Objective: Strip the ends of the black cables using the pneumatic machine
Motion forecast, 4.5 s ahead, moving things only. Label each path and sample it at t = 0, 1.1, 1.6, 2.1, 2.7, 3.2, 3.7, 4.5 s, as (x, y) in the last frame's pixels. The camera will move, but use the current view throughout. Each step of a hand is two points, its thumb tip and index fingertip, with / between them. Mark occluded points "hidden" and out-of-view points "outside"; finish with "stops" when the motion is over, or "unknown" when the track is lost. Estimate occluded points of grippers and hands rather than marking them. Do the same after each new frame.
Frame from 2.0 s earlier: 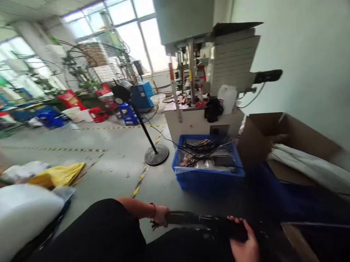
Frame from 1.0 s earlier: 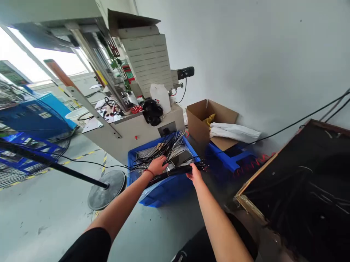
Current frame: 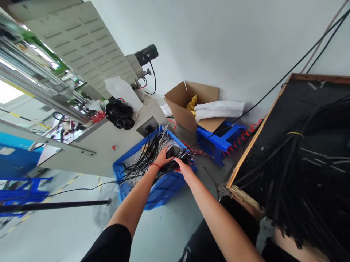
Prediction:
left hand: (172, 155)/(171, 149) (168, 166)/(167, 161) (167, 164)/(165, 159) (166, 163)/(164, 158) (167, 162)/(166, 157) (174, 153)/(172, 149) (175, 151)/(173, 146) (166, 171)/(164, 165)
right hand: (176, 159)/(176, 160) (182, 170)/(181, 171) (182, 170)/(182, 170) (182, 172)/(182, 171) (182, 171)/(182, 170) (186, 170)/(186, 167) (186, 169)/(186, 167) (202, 175)/(203, 173)

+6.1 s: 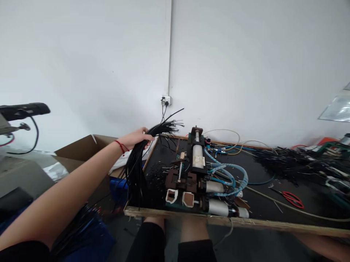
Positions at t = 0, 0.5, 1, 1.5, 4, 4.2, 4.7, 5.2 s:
bundle of black cables: (141, 146) outside (145, 258) (146, 253) hidden (131, 261) (142, 244) (121, 248)
left hand: (156, 139)/(154, 137) outside outside (174, 249)/(169, 242) unknown

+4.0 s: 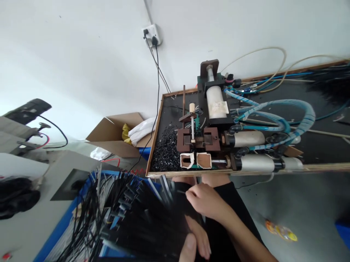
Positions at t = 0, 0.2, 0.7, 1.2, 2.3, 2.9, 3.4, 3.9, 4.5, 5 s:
bundle of black cables: hidden (158, 219) (164, 206) (142, 215) (143, 216) (152, 207) (157, 201) (137, 209) (136, 211) (136, 213)
right hand: (188, 192)/(194, 206) (200, 186)/(200, 194) (189, 194)/(190, 210) (191, 173)/(187, 181) (196, 171)/(190, 182) (197, 183)/(200, 189) (191, 185)/(185, 196) (198, 173)/(195, 181) (191, 174)/(188, 181) (192, 173)/(188, 180)

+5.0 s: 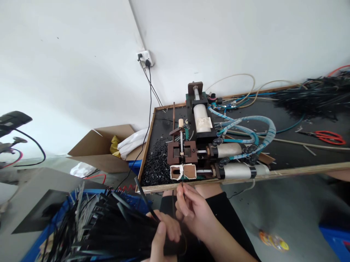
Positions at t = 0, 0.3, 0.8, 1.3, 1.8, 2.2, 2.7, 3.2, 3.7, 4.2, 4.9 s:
bundle of black cables: (126, 231) (128, 233) (145, 223) (159, 213) (135, 221) (134, 223) (133, 225) (134, 228) (141, 227) (145, 218) (140, 213)
left hand: (164, 217)/(163, 222) (162, 224)/(166, 226) (179, 220)/(179, 220) (188, 216)/(188, 232) (163, 209)/(160, 209) (165, 209)/(162, 216) (168, 212)/(164, 219) (168, 213)/(166, 217) (179, 219)/(177, 224) (181, 209)/(176, 212) (171, 203)/(172, 207)
right hand: (182, 185)/(179, 192) (185, 185)/(180, 198) (179, 205)/(189, 208) (178, 203)/(180, 217) (182, 185)/(178, 194) (182, 184)/(182, 192) (183, 184)/(183, 192) (183, 185)/(182, 192) (177, 202)/(184, 208) (179, 198)/(181, 202) (184, 188)/(181, 198)

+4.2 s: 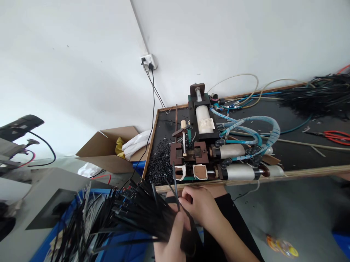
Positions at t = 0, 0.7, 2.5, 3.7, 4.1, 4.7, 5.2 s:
bundle of black cables: (149, 217) (143, 211) (139, 231) (153, 215) (152, 215) (128, 227) (128, 226)
left hand: (184, 209)/(179, 212) (173, 203)/(175, 206) (175, 232)/(172, 237) (181, 211)/(173, 207) (177, 210)/(173, 207) (160, 213)/(161, 218) (162, 214)/(162, 216)
right hand: (182, 198)/(184, 202) (187, 188)/(183, 198) (174, 199)/(178, 213) (182, 207)/(181, 215) (185, 203)/(186, 218) (186, 186)/(185, 194) (186, 183)/(185, 191)

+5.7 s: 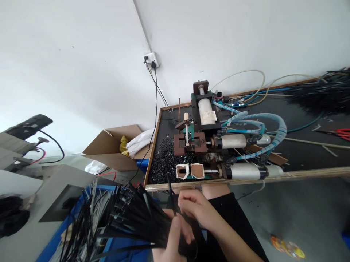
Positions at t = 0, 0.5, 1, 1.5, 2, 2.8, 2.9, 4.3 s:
bundle of black cables: (143, 222) (156, 215) (162, 211) (143, 221) (139, 223) (139, 229) (138, 230) (145, 232)
left hand: (178, 213)/(177, 220) (186, 207)/(182, 210) (191, 207)/(189, 212) (173, 208)/(176, 218) (167, 209)/(170, 219) (170, 217)/(171, 230) (172, 218)/(172, 230) (180, 219)/(181, 231)
right hand: (176, 199)/(184, 210) (194, 195)/(194, 195) (194, 203)/(185, 204) (189, 188)/(184, 206) (192, 198)/(186, 208) (196, 189)/(199, 202) (196, 188)/(198, 201) (194, 184)/(197, 195)

